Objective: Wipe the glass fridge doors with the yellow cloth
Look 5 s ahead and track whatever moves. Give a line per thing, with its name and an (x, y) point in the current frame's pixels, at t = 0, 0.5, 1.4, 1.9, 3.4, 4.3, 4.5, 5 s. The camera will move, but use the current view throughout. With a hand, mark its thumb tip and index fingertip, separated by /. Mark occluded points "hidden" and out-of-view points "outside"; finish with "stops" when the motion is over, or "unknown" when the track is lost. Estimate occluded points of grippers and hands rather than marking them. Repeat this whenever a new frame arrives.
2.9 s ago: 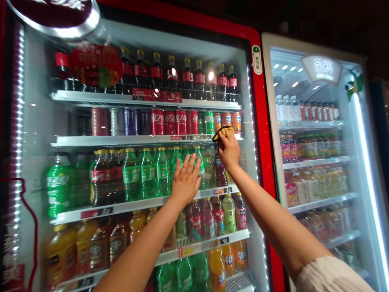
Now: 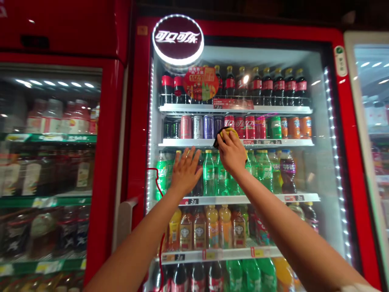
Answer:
yellow cloth with black trim: (227, 136) (220, 146) (167, 159) (154, 150) (148, 147) (170, 133) (157, 140) (180, 143)
left hand: (201, 168)/(199, 151) (172, 168)/(173, 152) (150, 177)/(147, 160) (143, 178)/(140, 162) (161, 156)/(148, 139) (182, 147)/(181, 132) (166, 152)/(166, 137) (188, 159)/(190, 144)
right hand: (220, 146)/(216, 135) (210, 151)/(208, 141) (158, 171)/(152, 164) (146, 164)/(137, 160) (194, 161)/(188, 158) (202, 154)/(196, 145) (206, 158)/(199, 151) (220, 157)/(213, 152)

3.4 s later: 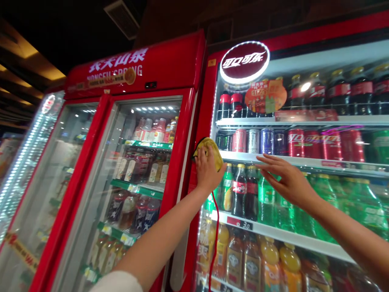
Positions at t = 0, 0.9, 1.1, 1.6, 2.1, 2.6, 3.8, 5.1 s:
yellow cloth with black trim: (209, 152) (230, 141) (217, 147) (240, 152) (271, 145) (292, 144) (345, 157) (382, 157)
left hand: (220, 162)/(210, 145) (242, 156)/(242, 140) (225, 159)/(226, 145) (247, 169)/(250, 153) (278, 163)/(283, 147) (305, 163)/(306, 144) (353, 182)/(364, 163) outside
right hand: (262, 172)/(252, 168) (266, 166)/(258, 155) (271, 172)/(261, 162) (292, 173)/(280, 166) (330, 176)/(312, 169) (365, 179)/(343, 164) (388, 186)/(379, 164) outside

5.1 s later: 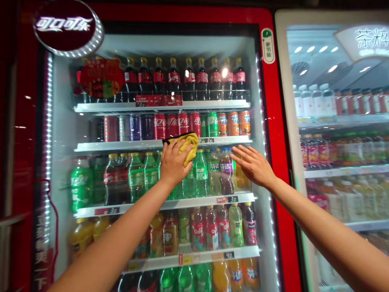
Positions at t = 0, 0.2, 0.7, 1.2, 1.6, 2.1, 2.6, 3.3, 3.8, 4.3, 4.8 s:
yellow cloth with black trim: (184, 145) (191, 141) (189, 129) (184, 131) (212, 153) (228, 159) (206, 137) (139, 152) (199, 162) (136, 180) (205, 154)
left hand: (191, 160)/(194, 146) (200, 154)/(200, 140) (200, 140)/(196, 127) (195, 143)/(191, 130) (219, 166)/(221, 152) (230, 172)/(235, 158) (217, 150)/(215, 136) (153, 160)/(146, 148) (209, 177)/(208, 161) (150, 185)/(141, 174) (212, 166)/(212, 151)
right hand: (240, 164)/(229, 156) (241, 164)/(231, 154) (241, 164)/(232, 154) (243, 164)/(243, 150) (245, 163)/(244, 148) (247, 162)/(245, 146) (247, 162)/(247, 147) (248, 164)/(244, 150) stops

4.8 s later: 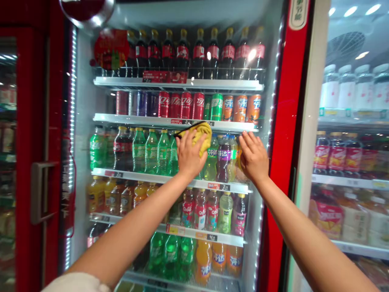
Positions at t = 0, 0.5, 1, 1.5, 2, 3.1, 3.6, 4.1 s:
yellow cloth with black trim: (198, 136) (215, 138) (235, 131) (245, 108) (255, 130) (273, 120) (249, 79) (258, 75)
left hand: (203, 150)/(205, 134) (214, 154)/(224, 140) (237, 149)/(246, 135) (251, 128)/(258, 111) (257, 147)/(267, 132) (276, 137)/(283, 123) (257, 96)/(259, 80) (263, 93)/(267, 78)
right hand: (244, 152)/(238, 133) (243, 151)/(237, 133) (254, 154)/(243, 139) (271, 166)/(271, 144) (282, 165)/(278, 141) (304, 154)/(298, 128) (291, 153)/(278, 130) (280, 113)/(275, 90)

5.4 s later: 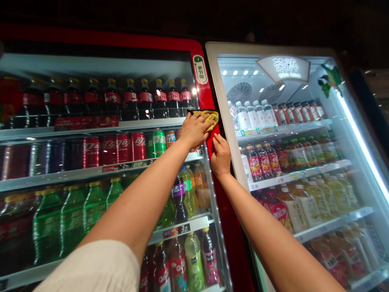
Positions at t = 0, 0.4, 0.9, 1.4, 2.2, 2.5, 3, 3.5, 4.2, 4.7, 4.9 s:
yellow cloth with black trim: (205, 120) (154, 112) (134, 122) (143, 141) (94, 145) outside outside outside outside outside outside
left hand: (209, 132)/(215, 123) (169, 122)/(163, 111) (145, 136)/(145, 123) (151, 158)/(155, 142) (100, 163)/(106, 145) outside outside outside outside outside outside
right hand: (216, 149)/(209, 134) (214, 152)/(207, 137) (213, 155)/(206, 140) (170, 153)/(161, 133) (130, 168)/(119, 148) (122, 173)/(110, 152) (77, 189)/(57, 170) (21, 203)/(0, 187) (21, 208)/(1, 191) (15, 209)/(4, 191) (21, 208)/outside

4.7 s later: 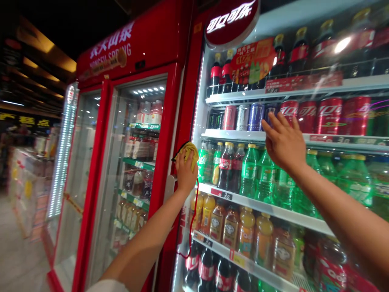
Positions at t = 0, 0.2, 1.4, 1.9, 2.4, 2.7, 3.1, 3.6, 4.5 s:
yellow cloth with black trim: (187, 154) (192, 132) (268, 115) (361, 109) outside outside outside outside outside
left hand: (194, 164)/(193, 152) (199, 140)/(197, 128) (277, 132)/(278, 114) (380, 135)/(388, 109) outside outside outside outside unknown
right hand: (265, 137)/(259, 121) (264, 138)/(257, 119) (315, 138)/(303, 121) outside outside outside outside unknown

